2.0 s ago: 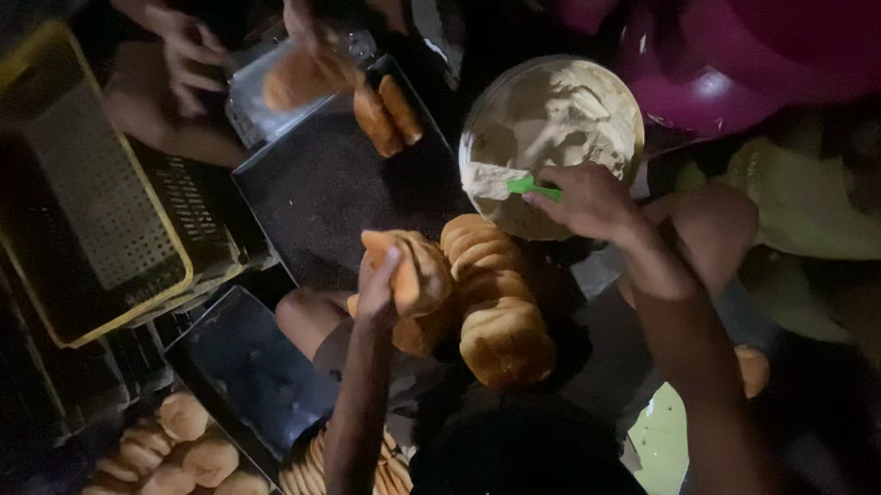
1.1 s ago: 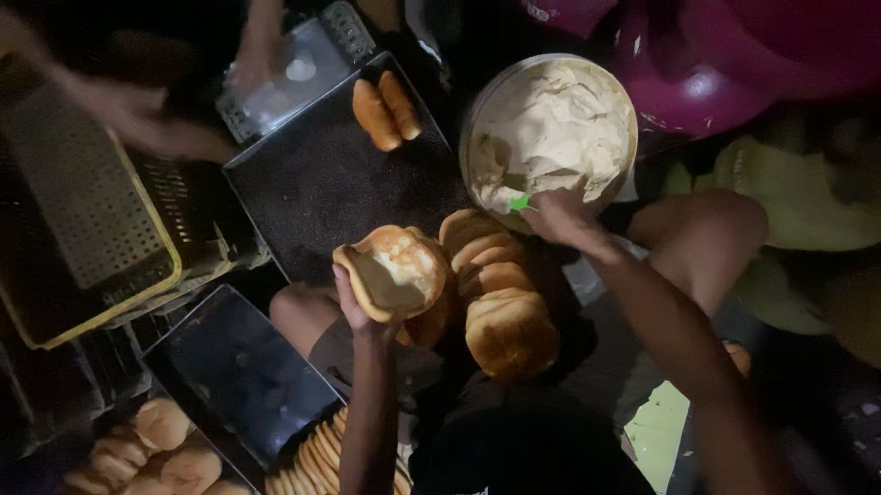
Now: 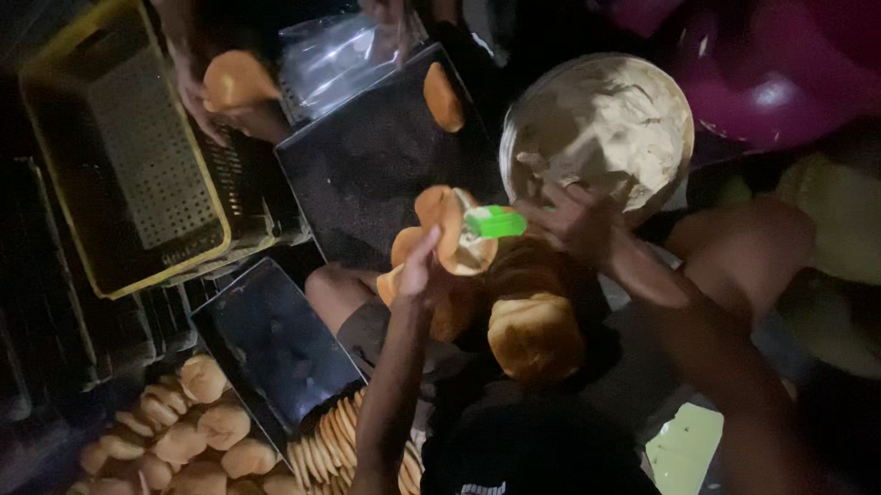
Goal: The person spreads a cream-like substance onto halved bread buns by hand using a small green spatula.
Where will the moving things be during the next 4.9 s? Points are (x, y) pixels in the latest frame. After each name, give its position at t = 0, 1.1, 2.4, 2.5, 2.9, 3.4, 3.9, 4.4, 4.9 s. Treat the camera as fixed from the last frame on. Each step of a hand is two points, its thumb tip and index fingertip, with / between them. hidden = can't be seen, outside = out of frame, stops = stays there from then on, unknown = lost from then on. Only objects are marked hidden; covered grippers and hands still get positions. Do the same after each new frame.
small green spatula: (496, 221) (549, 165) (483, 233) (487, 238) (486, 237) (524, 184) (532, 165) (528, 172) (525, 199)
halved bread bun: (456, 231) (402, 128) (183, 214) stops
halved bread bun: hidden (423, 288) (461, 250) (448, 244) (419, 226) (395, 188) (410, 115) (422, 112) (422, 112)
halved bread bun: hidden hidden hidden hidden hidden (416, 304) (416, 304) (430, 270) (436, 259)
left hand: (435, 226)/(455, 217) (411, 138)/(403, 123) (423, 224)/(457, 218) (434, 215)/(458, 211) (425, 223)/(440, 208) (409, 178)/(392, 157) (429, 148)/(412, 119) (459, 323)/(409, 260) (423, 245)/(430, 227)
right hand: (521, 232)/(511, 206) (585, 183)/(585, 152) (513, 241)/(494, 218) (513, 243)/(494, 220) (516, 238)/(500, 208) (564, 198)/(552, 166) (564, 181)/(569, 153) (550, 194)/(550, 193) (552, 215)/(550, 198)

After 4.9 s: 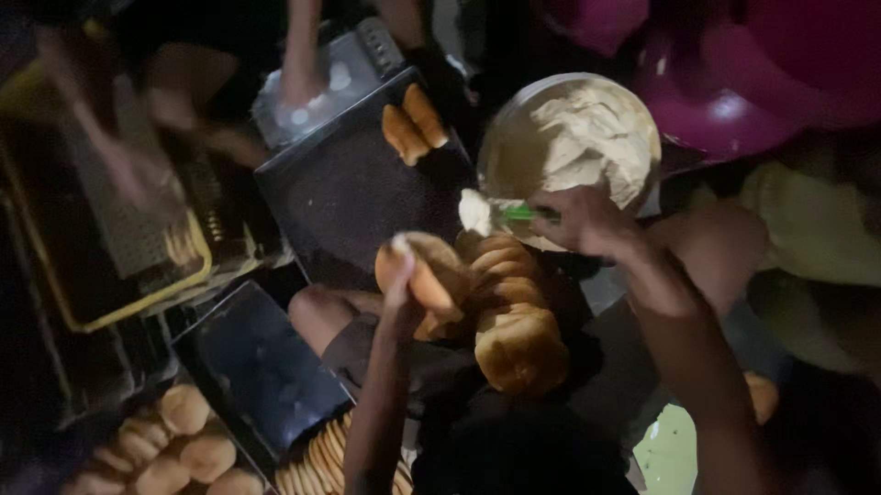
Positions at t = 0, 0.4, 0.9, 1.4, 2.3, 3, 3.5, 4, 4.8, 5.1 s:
small green spatula: (509, 213) (473, 249) (482, 245) (503, 182) (490, 212) (503, 184) (487, 197) (455, 254) (437, 266) (440, 266)
halved bread bun: (424, 275) (427, 260) (401, 249) (379, 205) (388, 131) stops
halved bread bun: hidden hidden hidden hidden (405, 279) (377, 275) (366, 313) (419, 263) (413, 269) (386, 252)
left hand: (413, 263)/(419, 245) (414, 228)/(436, 225) (380, 238)/(400, 225) (395, 206)/(389, 191) (408, 296)/(403, 246) (395, 304)/(400, 237) (353, 308)/(371, 267) (361, 243)/(422, 220) (383, 242)/(416, 237) (390, 243)/(400, 226)
right hand: (536, 227)/(533, 211) (502, 260)/(488, 229) (512, 255)/(497, 217) (540, 197)/(529, 171) (516, 219)/(521, 223) (525, 189)/(524, 182) (509, 210)/(517, 200) (470, 257)/(483, 253) (482, 274)/(454, 240) (477, 286)/(464, 240)

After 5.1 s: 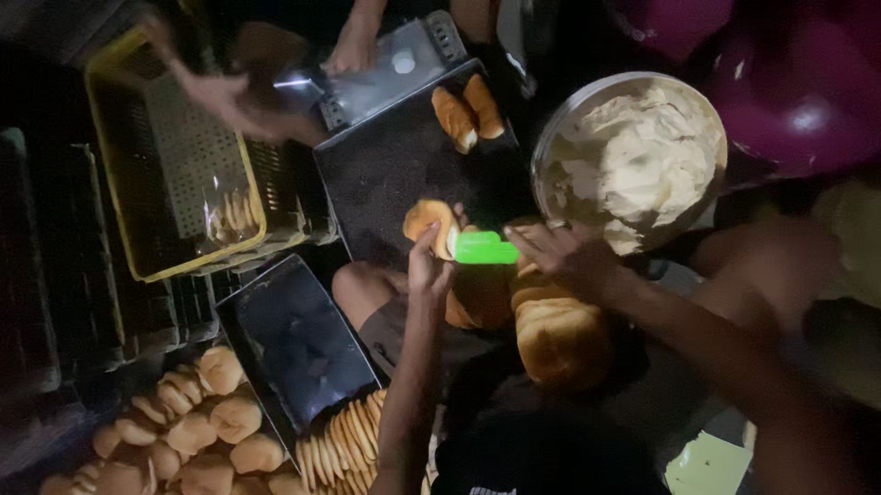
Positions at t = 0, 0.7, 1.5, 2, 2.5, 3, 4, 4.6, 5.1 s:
small green spatula: (485, 249) (544, 153) (585, 172) (571, 176) (501, 209) (516, 213) (616, 148) (576, 170) (538, 212)
halved bread bun: (431, 228) (407, 176) (427, 122) (427, 122) (427, 122) (427, 122) hidden hidden hidden
halved bread bun: hidden (450, 267) (472, 241) (458, 263) (490, 235) (479, 209) (437, 110) (440, 124) (440, 124)
left hand: (435, 219)/(447, 204) (420, 171)/(419, 160) (471, 236)/(471, 208) (472, 270)/(472, 231) (446, 216)/(470, 204) (458, 211)/(476, 199) (433, 140)/(434, 136) (489, 291)/(482, 247) (437, 221)/(469, 215)
right hand: (521, 274)/(513, 225) (594, 186)/(590, 149) (607, 195)/(608, 189) (585, 185)/(593, 175) (547, 225)/(538, 203) (563, 219)/(543, 195) (634, 172)/(639, 159) (588, 189)/(586, 175) (566, 225)/(555, 209)

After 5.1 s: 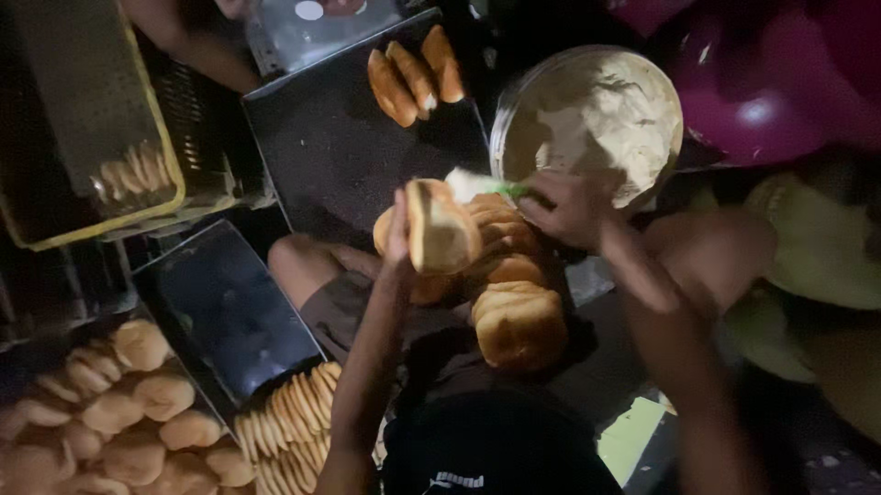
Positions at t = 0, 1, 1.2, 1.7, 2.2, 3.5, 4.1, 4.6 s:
small green spatula: (498, 188) (531, 138) (519, 145) (536, 128) (554, 118) (540, 109) (466, 192) (470, 216)
halved bread bun: (440, 227) (357, 147) (393, 159) (418, 85) stops
halved bread bun: hidden (431, 248) (431, 248) (431, 248) (425, 242) (419, 174) (452, 217) (429, 190)
left hand: (395, 197)/(428, 190) (379, 164)/(363, 145) (413, 160)/(407, 148) (415, 199)/(403, 160) (444, 287)/(431, 234) (360, 174)/(419, 126) (411, 184)/(448, 177) (425, 188)/(441, 173)
right hand: (525, 202)/(515, 185) (572, 163)/(562, 129) (567, 166)/(556, 135) (577, 152)/(580, 117) (589, 142)/(595, 115) (540, 135)/(541, 126) (515, 210)/(497, 186) (514, 221)/(494, 196)

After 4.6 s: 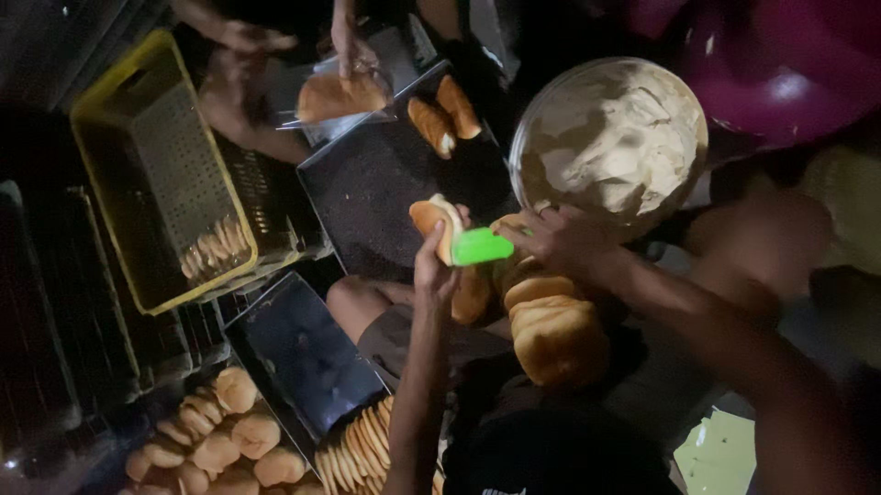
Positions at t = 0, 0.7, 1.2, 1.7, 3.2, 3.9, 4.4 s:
small green spatula: (480, 246) (531, 178) (604, 134) (640, 186) (530, 226) (619, 203) (649, 167)
halved bread bun: (438, 227) (421, 186) (388, 142) (388, 142) (388, 142) hidden hidden
halved bread bun: hidden (454, 265) (437, 265) (435, 246) (411, 217) (406, 119) (390, 130)
left hand: (437, 223)/(452, 207) (431, 189)/(423, 169) (454, 264)/(447, 220) (473, 273)/(461, 232) (413, 221)/(426, 201) (417, 142)/(408, 134) (455, 256)/(449, 223)
right hand: (524, 246)/(501, 225) (578, 194)/(563, 159) (637, 158)/(644, 154) (646, 211)/(657, 214) (564, 241)/(551, 220) (616, 231)/(615, 221) (657, 199)/(666, 192)

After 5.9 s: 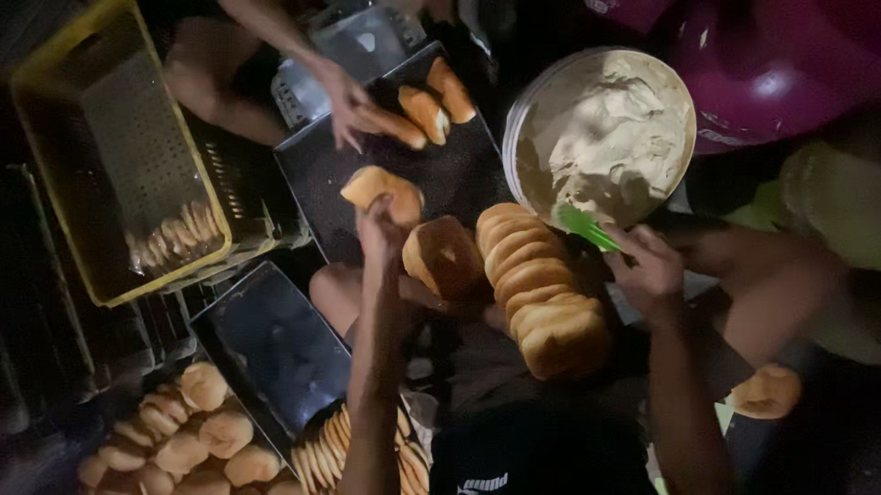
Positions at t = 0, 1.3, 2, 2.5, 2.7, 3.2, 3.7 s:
small green spatula: (585, 227) (621, 199) (496, 237) (576, 227) (567, 235) (633, 188) (611, 185)
halved bread bun: (383, 194) (391, 122) stops
halved bread bun: (442, 256) (413, 232) (458, 234) (382, 178) (401, 182) (376, 113) (376, 113)
halved bread bun: hidden (430, 254) (430, 254) (430, 254) (430, 254) (422, 241) (394, 206)
left hand: (387, 196)/(391, 186) (433, 242)/(407, 217) (442, 228)/(464, 219) (394, 181)/(388, 173) (421, 182)/(414, 178) (404, 225)/(391, 197) (411, 214)/(389, 198)
right hand: (606, 248)/(602, 220) (624, 214)/(627, 218) (535, 252)/(518, 225) (596, 252)/(594, 227) (591, 255)/(590, 235) (649, 220)/(655, 214) (614, 201)/(615, 209)

